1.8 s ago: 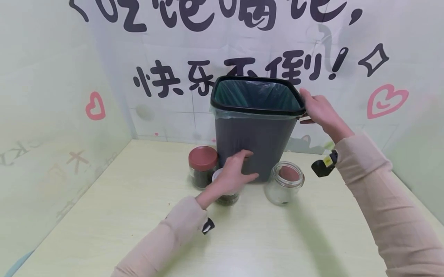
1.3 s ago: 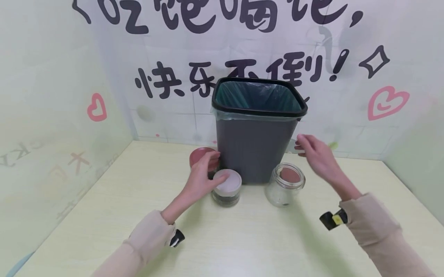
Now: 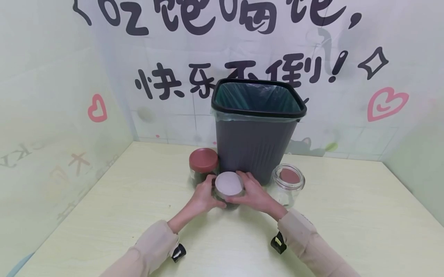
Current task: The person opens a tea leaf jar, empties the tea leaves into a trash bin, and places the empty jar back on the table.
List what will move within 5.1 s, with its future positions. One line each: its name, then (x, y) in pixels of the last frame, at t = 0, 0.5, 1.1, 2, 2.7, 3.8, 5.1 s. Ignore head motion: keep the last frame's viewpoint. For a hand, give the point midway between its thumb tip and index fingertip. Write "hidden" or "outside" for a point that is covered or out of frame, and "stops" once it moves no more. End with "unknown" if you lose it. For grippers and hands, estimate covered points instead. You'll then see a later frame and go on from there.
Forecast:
short clear glass tea jar: (228, 200) (237, 210) (243, 222) (246, 226) stops
round white jar lid: (229, 184) (237, 193) (244, 206) (247, 211) stops
left hand: (216, 191) (227, 198) (237, 211) (239, 218) stops
right hand: (226, 185) (230, 195) (235, 205) (235, 211) stops

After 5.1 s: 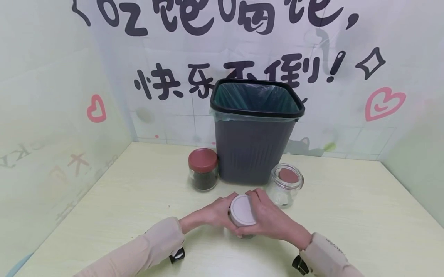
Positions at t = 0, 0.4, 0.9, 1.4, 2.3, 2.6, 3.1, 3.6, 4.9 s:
round white jar lid: (243, 210) (245, 210) (245, 210) (245, 210) (243, 209) (242, 209) (243, 207) (253, 194) (273, 214)
right hand: (234, 213) (237, 210) (237, 211) (238, 212) (232, 212) (233, 213) (235, 209) (243, 195) (269, 219)

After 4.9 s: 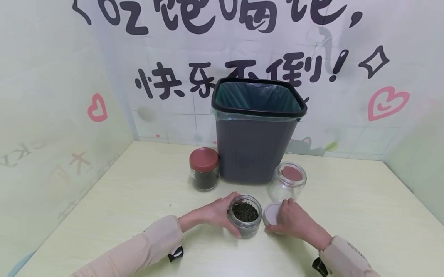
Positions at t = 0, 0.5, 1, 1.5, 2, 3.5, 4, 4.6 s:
short clear glass tea jar: (246, 217) (245, 217) (245, 216) (245, 216) (245, 214) (212, 163) (189, 120) (198, 79)
round white jar lid: (274, 215) (274, 211) (273, 206) (272, 204) (272, 202) (275, 206) stops
left hand: (236, 217) (237, 218) (237, 219) (237, 219) (237, 217) (209, 161) (187, 119) (189, 80)
right hand: (270, 219) (269, 216) (267, 214) (266, 211) (265, 208) (301, 136) (295, 104) (285, 96)

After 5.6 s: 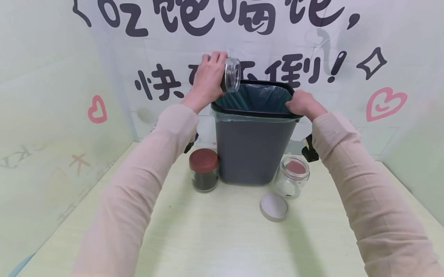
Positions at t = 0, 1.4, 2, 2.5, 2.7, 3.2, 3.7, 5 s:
short clear glass tea jar: (228, 75) (239, 73) (239, 75) (242, 85) (244, 88) (243, 87) (242, 76) (216, 67)
left hand: (219, 74) (234, 65) (239, 75) (241, 90) (242, 93) (240, 91) (240, 75) (209, 69)

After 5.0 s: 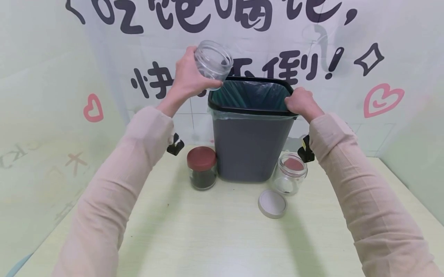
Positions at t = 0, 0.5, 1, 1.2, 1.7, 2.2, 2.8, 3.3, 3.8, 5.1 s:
short clear glass tea jar: (212, 65) (195, 73) (192, 110) (195, 127) (219, 162) (231, 186) (241, 197) (248, 198) (258, 197) (269, 192)
round white jar lid: (272, 203) (272, 203) (272, 203) (272, 203) (272, 203) (272, 203) (272, 203) (272, 203) (283, 205) (295, 207)
left hand: (205, 67) (190, 73) (189, 110) (191, 125) (215, 163) (226, 186) (233, 198) (240, 199) (249, 197) (257, 194)

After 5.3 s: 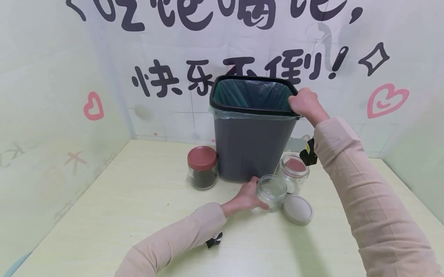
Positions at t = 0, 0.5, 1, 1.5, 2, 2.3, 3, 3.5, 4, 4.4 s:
tea jar with red lid: (203, 167) (203, 167) (203, 167) (203, 167) (202, 168) (202, 168) (213, 181) (228, 192) (233, 194) (234, 193)
left hand: (258, 195) (255, 188) (231, 166) (191, 150) (190, 163) (195, 166) (207, 178) (224, 189) (230, 193) (230, 193)
right hand: (290, 99) (286, 97) (291, 98) (278, 151) (224, 170) (213, 173) (213, 176) (224, 181) stops

